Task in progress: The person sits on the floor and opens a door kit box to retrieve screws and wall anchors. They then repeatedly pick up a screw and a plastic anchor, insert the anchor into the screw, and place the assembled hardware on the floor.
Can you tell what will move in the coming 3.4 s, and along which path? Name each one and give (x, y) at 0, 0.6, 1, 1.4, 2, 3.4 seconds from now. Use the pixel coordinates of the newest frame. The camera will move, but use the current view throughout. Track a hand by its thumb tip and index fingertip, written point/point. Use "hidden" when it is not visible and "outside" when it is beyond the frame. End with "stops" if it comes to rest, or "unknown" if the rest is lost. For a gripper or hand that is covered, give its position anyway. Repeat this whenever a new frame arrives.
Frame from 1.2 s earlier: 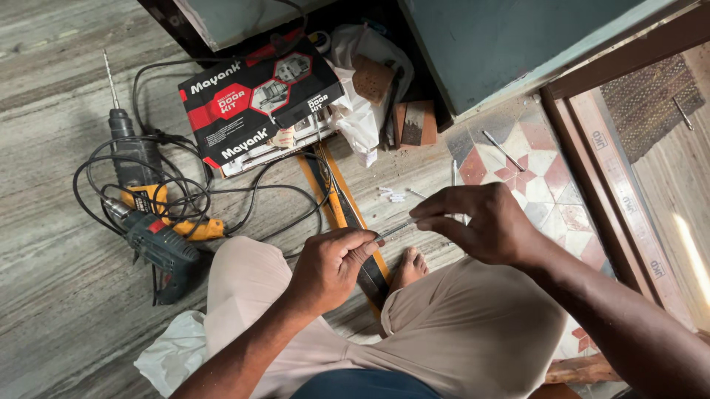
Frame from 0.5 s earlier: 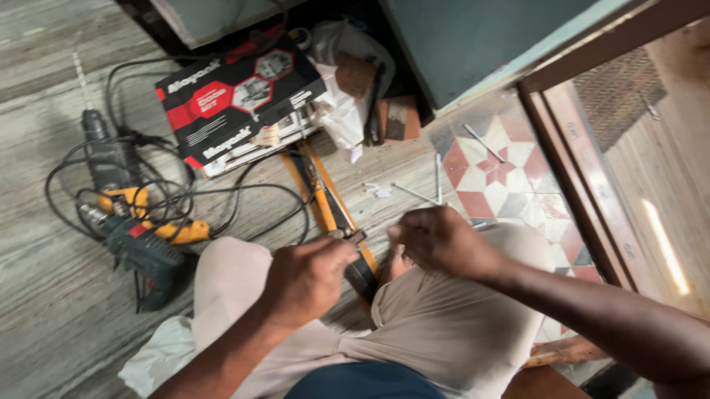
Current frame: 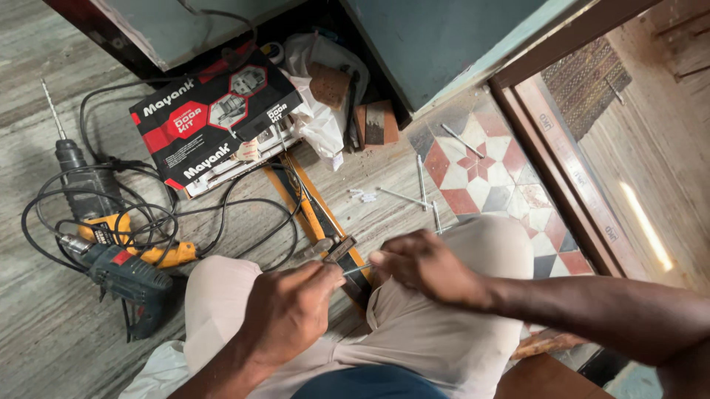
long metal screw: (353, 270) (346, 272) (363, 254) (360, 279) (356, 318) (285, 246)
left hand: (334, 287)/(335, 285) (328, 285)/(332, 282) (319, 294)/(317, 312) (325, 302)/(326, 298) (348, 321)/(341, 341) (272, 266)/(283, 279)
right hand: (376, 264)/(383, 273) (369, 276)/(376, 275) (356, 276)/(356, 259) (363, 274)/(370, 265) (382, 310)/(382, 298) (326, 227)/(325, 224)

